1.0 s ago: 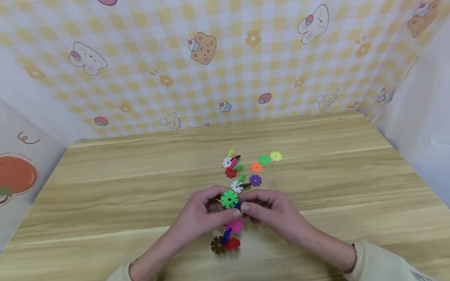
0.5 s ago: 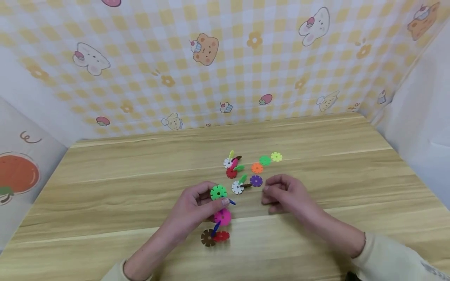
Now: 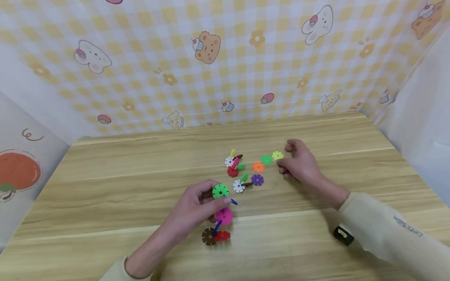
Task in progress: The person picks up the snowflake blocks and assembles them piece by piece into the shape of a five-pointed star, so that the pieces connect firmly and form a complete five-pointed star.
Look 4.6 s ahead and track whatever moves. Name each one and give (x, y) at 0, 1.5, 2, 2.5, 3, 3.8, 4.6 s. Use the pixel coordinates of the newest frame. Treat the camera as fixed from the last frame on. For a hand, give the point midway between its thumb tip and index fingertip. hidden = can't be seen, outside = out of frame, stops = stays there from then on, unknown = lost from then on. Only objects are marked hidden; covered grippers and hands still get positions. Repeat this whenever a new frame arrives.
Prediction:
multicolored snowflake block chain: (221, 215) (234, 211) stops
yellow snowflake block: (278, 156) (249, 202) (250, 202) (249, 201) (248, 201) (249, 202) (245, 201)
left hand: (227, 201) (232, 205) (236, 207) (236, 209) stops
right hand: (282, 152) (247, 205) stops

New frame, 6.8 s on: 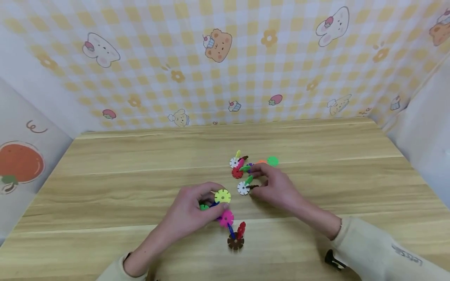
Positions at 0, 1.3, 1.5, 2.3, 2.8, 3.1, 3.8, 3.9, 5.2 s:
multicolored snowflake block chain: (226, 219) (238, 229) (240, 231) (239, 229) (238, 224) (236, 226) (236, 229) (234, 228) (234, 246)
yellow snowflake block: (223, 197) (237, 206) (240, 208) (242, 209) (243, 205) (241, 207) (239, 205) (238, 205) (236, 227)
white, brown and green block cluster: (246, 187) (255, 192) (256, 190) (257, 191) (260, 195) (260, 197) (255, 195) (253, 195) (242, 203)
left hand: (226, 204) (242, 214) (243, 216) (243, 219) (242, 215) (242, 216) (241, 217) (240, 216) (246, 209)
right hand: (248, 182) (252, 197) (250, 194) (252, 199) (254, 201) (254, 205) (251, 204) (252, 201) (246, 198)

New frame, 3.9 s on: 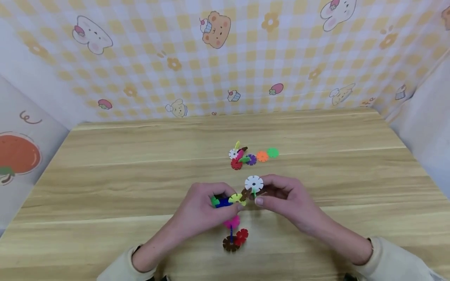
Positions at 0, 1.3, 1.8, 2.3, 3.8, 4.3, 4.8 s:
multicolored snowflake block chain: (232, 222) (232, 239) (230, 234) (228, 236) (247, 233) (248, 232) (250, 227)
yellow snowflake block: (236, 198) (234, 220) (228, 214) (226, 216) (240, 222) (243, 221) (246, 217)
white, brown and green block cluster: (252, 188) (240, 197) (231, 191) (229, 194) (232, 202) stops
green snowflake block: (273, 153) (273, 153) (273, 153) (273, 153) (274, 179) (261, 202) (260, 201)
left hand: (238, 210) (245, 202) (234, 199) (233, 202) (239, 212) (240, 211) (241, 209)
right hand: (251, 194) (245, 191) (258, 182) (277, 153) (273, 177) (265, 202) (265, 205)

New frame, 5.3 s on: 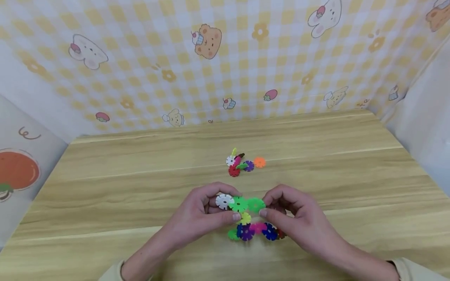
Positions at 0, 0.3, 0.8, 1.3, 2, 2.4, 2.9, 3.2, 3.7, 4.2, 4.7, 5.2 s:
multicolored snowflake block chain: (250, 229) (250, 229) (254, 226) (248, 221) (246, 220) (248, 226) (236, 237) (228, 228) (225, 230) (225, 230) (226, 231) (226, 234)
yellow snowflake block: (245, 219) (245, 219) (248, 217) (246, 215) (244, 212) (241, 216) (226, 224) (217, 217) (214, 219) (214, 220) (214, 221) (214, 224)
white, brown and green block cluster: (231, 203) (232, 204) (234, 204) (230, 207) (228, 203) (225, 205) (212, 206) (203, 200) (199, 203) stops
green snowflake block: (256, 205) (256, 206) (257, 205) (252, 206) (249, 202) (245, 199) (231, 206) (222, 199) (217, 201) (218, 201) (219, 202) (218, 205)
red, pink and green block cluster: (236, 168) (236, 168) (236, 168) (236, 168) (236, 168) (236, 168) (236, 168) (236, 168) (235, 169) (235, 166) (245, 177) (253, 180)
purple snowflake block: (249, 166) (249, 166) (249, 166) (249, 166) (249, 166) (249, 166) (249, 166) (249, 166) (249, 166) (249, 149) stops
left hand: (238, 210) (239, 211) (241, 211) (238, 211) (237, 209) (238, 208) (227, 211) (217, 205) (213, 206) (214, 207) (215, 209) (216, 211)
right hand: (261, 211) (261, 212) (260, 211) (256, 213) (251, 208) (247, 201) (237, 205) (251, 194) (245, 171) (236, 170) (247, 179) (256, 183)

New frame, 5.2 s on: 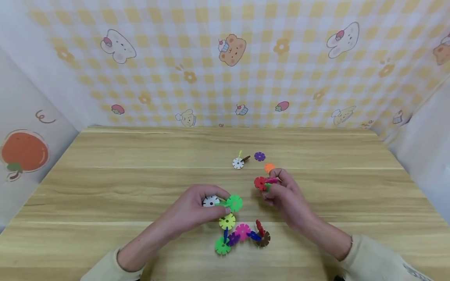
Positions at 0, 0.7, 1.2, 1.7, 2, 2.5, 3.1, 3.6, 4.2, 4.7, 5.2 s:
multicolored snowflake block chain: (238, 232) (237, 234) (238, 233) (237, 231) (235, 231) (237, 235) (241, 229) (236, 214) (238, 223) (225, 216) (223, 214)
yellow snowflake block: (227, 222) (228, 223) (229, 223) (229, 222) (227, 221) (229, 224) (233, 220) (227, 203) (229, 217) (216, 213) (214, 211)
white, brown and green block cluster: (214, 203) (215, 205) (216, 204) (217, 204) (217, 203) (219, 205) (221, 200) (219, 181) (215, 209) (201, 206) (198, 204)
green snowflake block: (234, 204) (235, 205) (236, 206) (237, 206) (236, 206) (238, 209) (241, 202) (238, 184) (234, 204) (219, 198) (216, 196)
red, pink and green block cluster: (264, 183) (251, 189) (253, 190) (254, 194) (253, 195) (256, 199) (258, 190) (255, 177) (247, 183) (230, 177) (226, 175)
left hand: (229, 210) (231, 211) (231, 211) (233, 212) (233, 212) (236, 213) (239, 208) (244, 185) (250, 195) (230, 191) (225, 189)
right hand: (267, 187) (257, 188) (254, 192) (255, 197) (254, 198) (256, 202) (257, 192) (252, 178) (250, 175) (261, 192) (272, 164)

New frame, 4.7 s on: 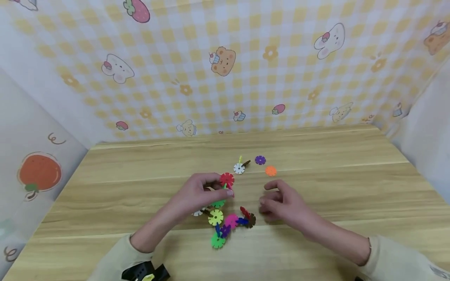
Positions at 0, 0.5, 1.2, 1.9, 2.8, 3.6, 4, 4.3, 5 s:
multicolored snowflake block chain: (225, 221) (223, 219) (227, 216) (242, 207) (250, 207) (250, 215) (243, 220) (238, 224) (228, 230)
yellow snowflake block: (216, 218) (214, 216) (218, 214) (235, 205) (246, 205) (247, 215) (239, 218) (234, 222) (222, 230)
white, brown and green block cluster: (201, 212) (198, 210) (203, 211) (217, 205) (228, 209) (228, 219) (221, 221) (215, 224) (203, 232)
green snowflake block: (219, 203) (215, 201) (218, 201) hidden (235, 199) (237, 207) (229, 213) (223, 217) (211, 215)
red, pink and green block cluster: (227, 183) (223, 181) (225, 180) (227, 182) (228, 184) (229, 191) (223, 195) (215, 195) (206, 193)
orange snowflake block: (271, 171) (271, 171) (273, 169) (257, 179) (249, 185) (249, 190) (241, 196) (234, 199) (225, 202)
left hand: (229, 196) (224, 194) (228, 189) (229, 187) (231, 190) (235, 198) (238, 205) (230, 204) (217, 204)
right hand: (260, 195) (272, 166) (267, 172) (255, 180) (249, 191) (247, 198) (240, 203) (239, 196) (257, 172)

